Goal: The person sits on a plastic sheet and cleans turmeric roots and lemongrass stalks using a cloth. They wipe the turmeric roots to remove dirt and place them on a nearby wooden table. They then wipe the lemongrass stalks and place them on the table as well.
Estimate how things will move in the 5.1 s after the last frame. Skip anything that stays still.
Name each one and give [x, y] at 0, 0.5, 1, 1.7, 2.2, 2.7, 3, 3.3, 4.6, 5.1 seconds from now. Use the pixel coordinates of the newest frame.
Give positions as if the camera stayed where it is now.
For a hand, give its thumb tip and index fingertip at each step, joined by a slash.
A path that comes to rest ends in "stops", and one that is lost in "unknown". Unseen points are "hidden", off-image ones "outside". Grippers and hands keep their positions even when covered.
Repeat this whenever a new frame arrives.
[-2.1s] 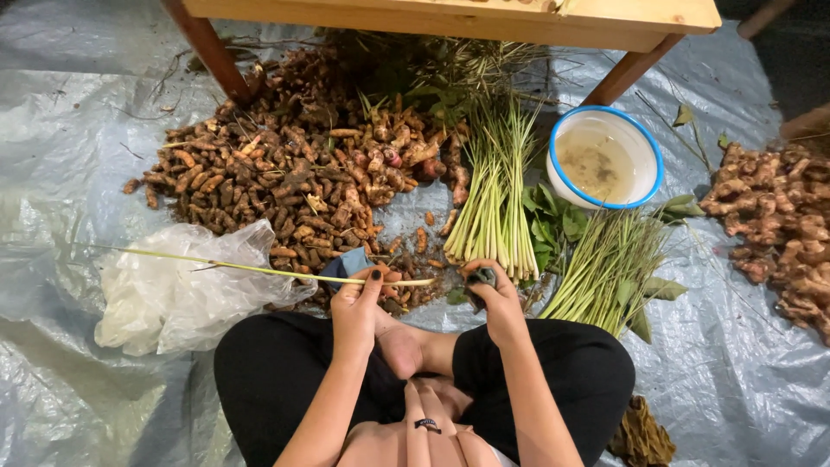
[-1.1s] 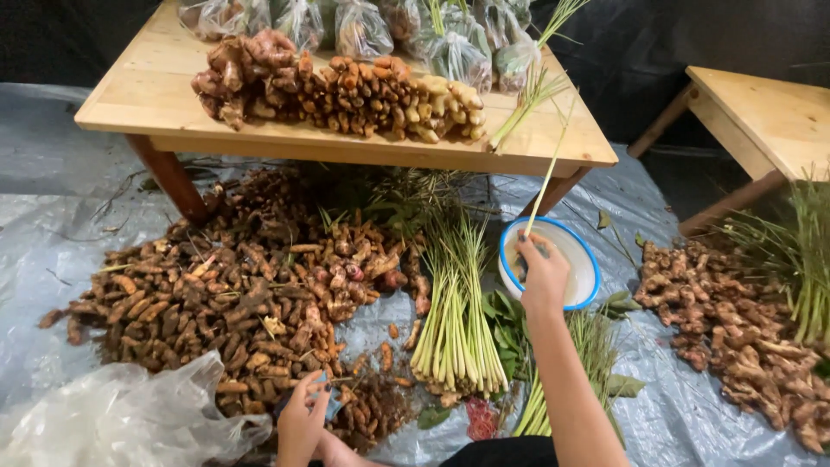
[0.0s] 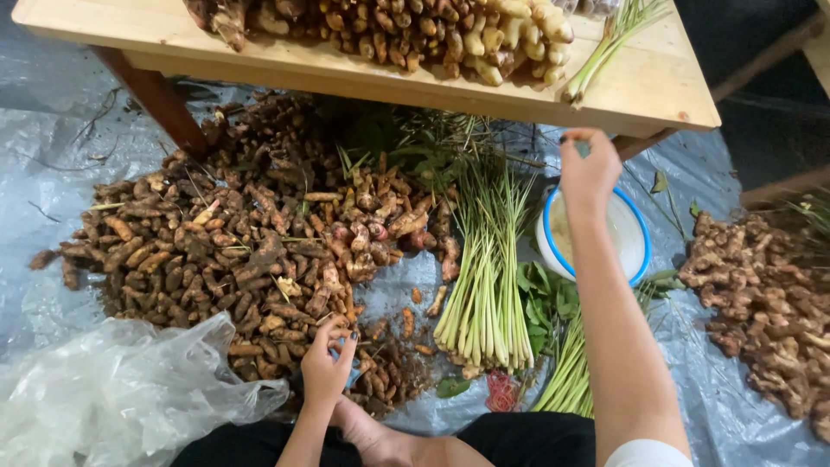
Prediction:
lemongrass stalk: hidden hidden [453, 319] [471, 336] [472, 340] [465, 354] [466, 363] [475, 356] [453, 327] [355, 352]
small grey-green cloth: [581, 147] hidden hidden [453, 381] [453, 381] [466, 346] [482, 316] [515, 293] [437, 406] [419, 451]
left hand: [351, 337]/[344, 318] [362, 363]/[360, 342] [417, 382]/[419, 372] [421, 428]/[426, 400] [422, 443]/[431, 421] outside/[417, 451] outside outside [411, 428]/[401, 417] [389, 395]/[400, 394]
right hand: [567, 146]/[565, 137] [465, 309]/[478, 325] [431, 371]/[435, 365] [494, 370]/[450, 350] [455, 376]/[452, 371] [468, 338]/[466, 334] [489, 312]/[481, 303] [524, 286]/[519, 281] [433, 400]/[428, 399] [420, 448]/[420, 451]

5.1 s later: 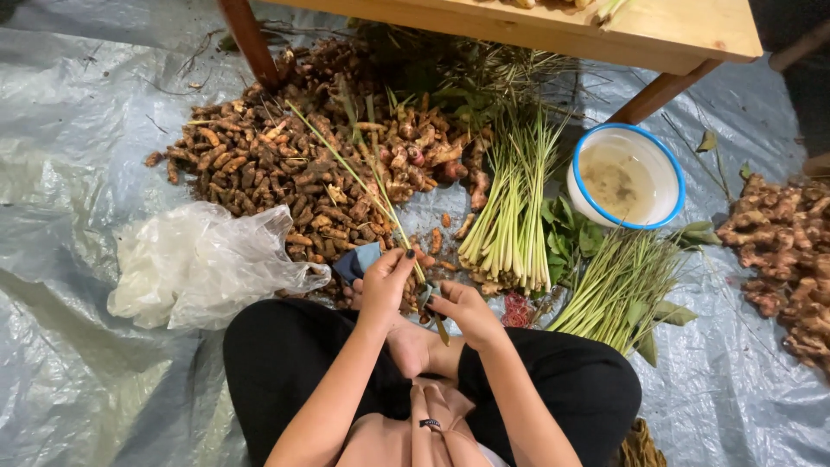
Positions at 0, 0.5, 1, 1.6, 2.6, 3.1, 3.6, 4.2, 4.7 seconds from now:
lemongrass stalk: [385, 214] [360, 220] [371, 210] [363, 216] [372, 199] [406, 204] [451, 187] [416, 210] [424, 213]
small grey-green cloth: [429, 300] [431, 318] [448, 306] [447, 306] [455, 301] [445, 307] [440, 312] [437, 309] [431, 334]
left hand: [409, 253]/[418, 257] [378, 235]/[390, 238] [432, 276]/[440, 272] [420, 268]/[428, 265] [443, 286]/[444, 273] [442, 281]/[451, 270] [441, 282]/[441, 259] [434, 272]/[437, 275] [436, 270]/[432, 271]
right hand: [431, 297]/[430, 300] [435, 317]/[427, 316] [452, 308]/[440, 295] [450, 310]/[451, 309] [460, 300]/[457, 294] [446, 310]/[445, 300] [437, 309]/[434, 299] [437, 310]/[431, 310] [431, 330]/[428, 327]

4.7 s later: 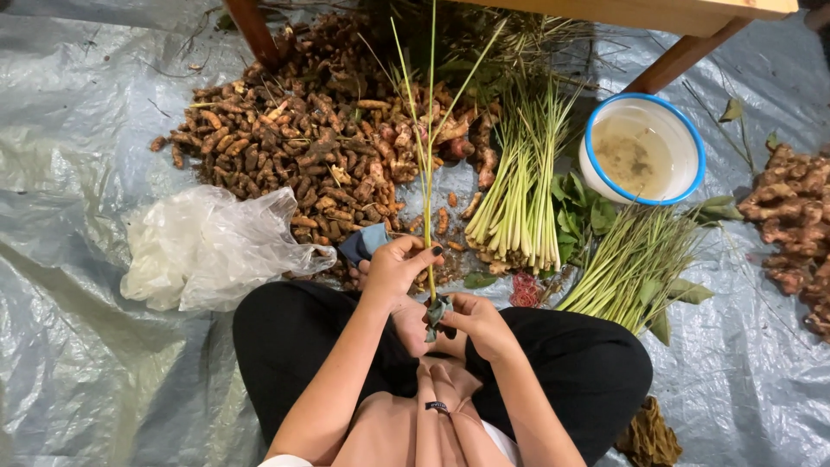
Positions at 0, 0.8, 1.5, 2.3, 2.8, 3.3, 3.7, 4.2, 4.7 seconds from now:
lemongrass stalk: [428, 192] [488, 224] [495, 252] [428, 199] [520, 129] [580, 62] outside outside outside
small grey-green cloth: [437, 315] [459, 276] [525, 220] [616, 191] [485, 280] [542, 197] [673, 15] [652, 36] [633, 55]
left hand: [441, 250]/[437, 252] [445, 298]/[443, 296] [415, 347]/[412, 368] [379, 317]/[387, 324] [466, 246]/[479, 243] [473, 206]/[478, 184] [407, 230]/[409, 225] [408, 215]/[412, 213] [408, 219]/[413, 215]
right hand: [438, 311]/[434, 308] [463, 272]/[463, 263] [531, 210]/[524, 209] [620, 184]/[641, 173] [491, 262]/[474, 244] [529, 189]/[520, 187] [676, 2]/[648, 21] outside [654, 20]/[651, 27]

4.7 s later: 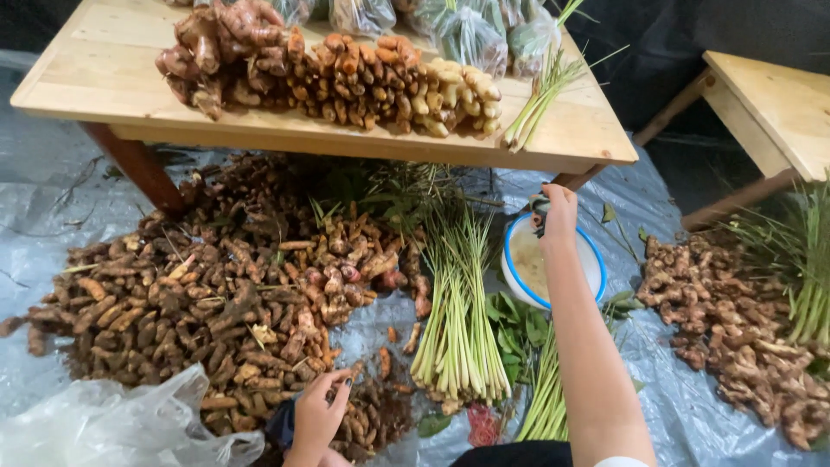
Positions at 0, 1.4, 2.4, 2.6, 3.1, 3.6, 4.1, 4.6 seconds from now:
lemongrass stalk: hidden [445, 376] [439, 376] [441, 384] [459, 393] [461, 396] [452, 389] [456, 398]
small grey-green cloth: [538, 211] hidden [419, 429] [439, 426] [451, 429] [436, 423] [432, 427] [447, 378]
left hand: [346, 382]/[351, 373] [431, 438]/[428, 448] [412, 463]/outside outside outside outside outside outside
right hand: [549, 187]/[547, 189] [418, 464]/[416, 462] [431, 415]/[427, 417] [445, 417]/[450, 419] [458, 426]/[468, 438] [470, 419]/[464, 422] [449, 417]/[451, 419] [462, 375]/[460, 380]

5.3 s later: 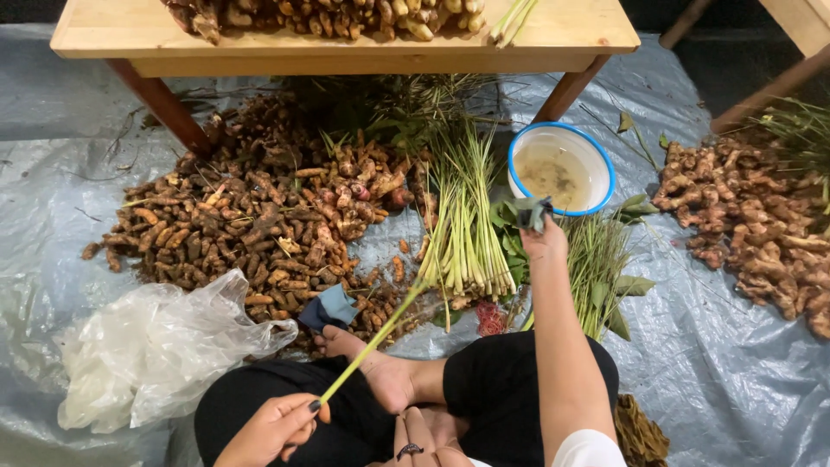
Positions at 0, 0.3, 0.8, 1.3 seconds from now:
lemongrass stalk: [409, 298] [384, 228] [427, 236] [432, 240]
small grey-green cloth: [530, 213] [498, 256] [411, 262] [417, 302]
left hand: [314, 401]/[326, 421] [344, 343]/[359, 350] [402, 328]/[414, 331] [406, 327]/[408, 340]
right hand: [545, 216]/[541, 212] [510, 261]/[505, 257] [432, 257]/[429, 254] [421, 290]/[418, 287]

